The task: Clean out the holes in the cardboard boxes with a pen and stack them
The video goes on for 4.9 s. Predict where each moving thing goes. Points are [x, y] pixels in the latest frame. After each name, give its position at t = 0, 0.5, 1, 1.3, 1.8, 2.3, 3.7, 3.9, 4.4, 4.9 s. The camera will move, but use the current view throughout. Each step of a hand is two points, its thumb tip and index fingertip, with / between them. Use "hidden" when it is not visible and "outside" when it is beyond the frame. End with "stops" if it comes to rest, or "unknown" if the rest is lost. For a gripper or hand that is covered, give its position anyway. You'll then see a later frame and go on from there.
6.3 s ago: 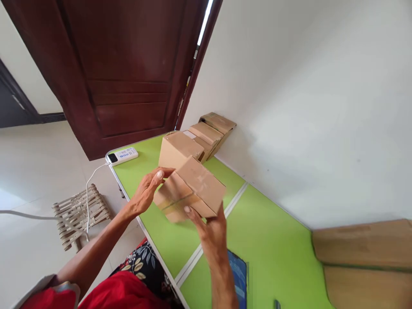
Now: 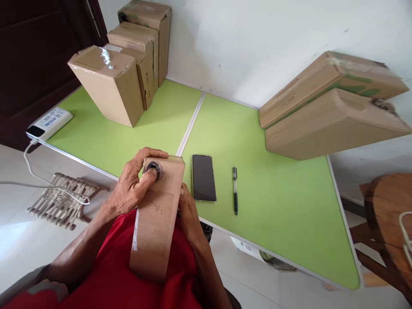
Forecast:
small cardboard box with round black-rimmed hole: [158, 215] [161, 218] [168, 216] [172, 216] [173, 217] [176, 218] [171, 210] [171, 211] [175, 213] [165, 216]
black and clear pen: [235, 191] [236, 192] [242, 187] [257, 195] [248, 233] [239, 235] [280, 223] [273, 199] [235, 190] [231, 191]
left hand: [154, 169]/[165, 159] [158, 173]/[170, 161] [169, 172]/[180, 161] [176, 172]/[185, 163] [187, 197]/[191, 161] [189, 196]/[194, 162] [182, 184]/[184, 157] [183, 185]/[183, 156] [185, 186]/[184, 155] [173, 180]/[172, 155]
right hand: [179, 186]/[167, 186] [235, 201]/[235, 201] [238, 192]/[240, 203] [251, 197]/[245, 201] [225, 207]/[219, 201] [215, 206]/[216, 195] [265, 202]/[256, 210] [238, 195]/[240, 207] [225, 195]/[230, 206] [190, 188]/[200, 182]

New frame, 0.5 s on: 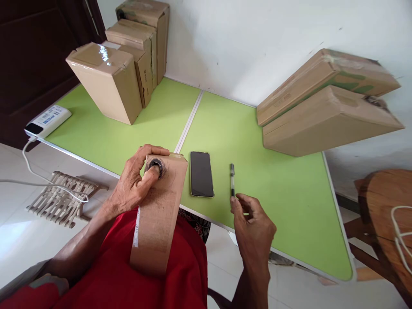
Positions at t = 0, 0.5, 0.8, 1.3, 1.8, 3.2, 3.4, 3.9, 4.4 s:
small cardboard box with round black-rimmed hole: [159, 211] [166, 210] [169, 209] [170, 210] [173, 211] [169, 204] [169, 204] [172, 207] [163, 210]
black and clear pen: [232, 186] [237, 181] [250, 186] [239, 219] [231, 221] [272, 212] [267, 192] [232, 186] [228, 187]
left hand: [156, 168]/[168, 156] [167, 167]/[177, 157] [173, 167]/[182, 158] [184, 191]/[188, 155] [186, 190]/[191, 157] [180, 178]/[181, 153] [180, 179]/[181, 152] [182, 180]/[181, 151] [170, 175]/[170, 151]
right hand: [231, 196]/[232, 197] [235, 187]/[236, 198] [245, 190]/[240, 194] [220, 199]/[214, 193] [210, 199]/[211, 187] [259, 194]/[251, 203] [234, 190]/[236, 202] [222, 192]/[227, 202] [188, 185]/[198, 179]

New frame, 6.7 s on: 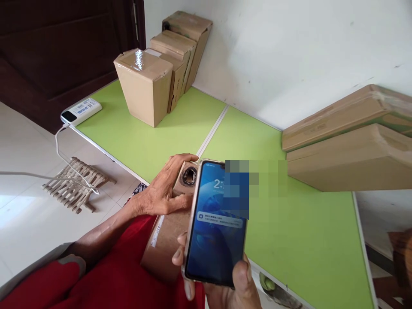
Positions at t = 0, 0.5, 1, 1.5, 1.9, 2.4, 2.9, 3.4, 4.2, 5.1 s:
small cardboard box with round black-rimmed hole: [171, 223] [184, 222] [186, 221] [182, 219] [178, 216] [175, 213] [173, 212] [170, 209] [170, 206] [170, 209]
black smartphone: [218, 223] [261, 225] [233, 212] [221, 206] [215, 205] [213, 204] [211, 204] [210, 205] [209, 205] [210, 201]
left hand: [196, 198]/[200, 163] [199, 193]/[199, 161] [201, 192]/[199, 159] [197, 185]/[193, 158] [191, 180]/[187, 156] [187, 177]/[183, 154] [185, 174]/[181, 155] [181, 170]/[179, 153] [176, 165]/[177, 151] [179, 168]/[178, 153]
right hand: [242, 257]/[203, 233] [260, 234]/[233, 223] [231, 213]/[217, 213] [216, 205]/[209, 211] [210, 205]/[206, 213] [209, 205]/[207, 216] [207, 205]/[206, 217] [210, 205]/[205, 216] [209, 205]/[209, 218] [210, 205]/[210, 210]

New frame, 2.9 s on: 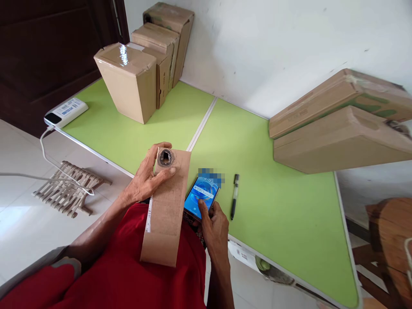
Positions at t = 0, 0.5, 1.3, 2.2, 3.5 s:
small cardboard box with round black-rimmed hole: [165, 206] [163, 204] [163, 200] [163, 204] [228, 206]
left hand: [175, 167]/[171, 150] [171, 164]/[168, 148] [166, 160]/[166, 146] [169, 162]/[168, 148] [254, 196]/[244, 120]
right hand: [200, 196]/[200, 208] [203, 196]/[199, 207] [201, 196]/[203, 209] [203, 196]/[203, 201] [213, 221]/[242, 190]

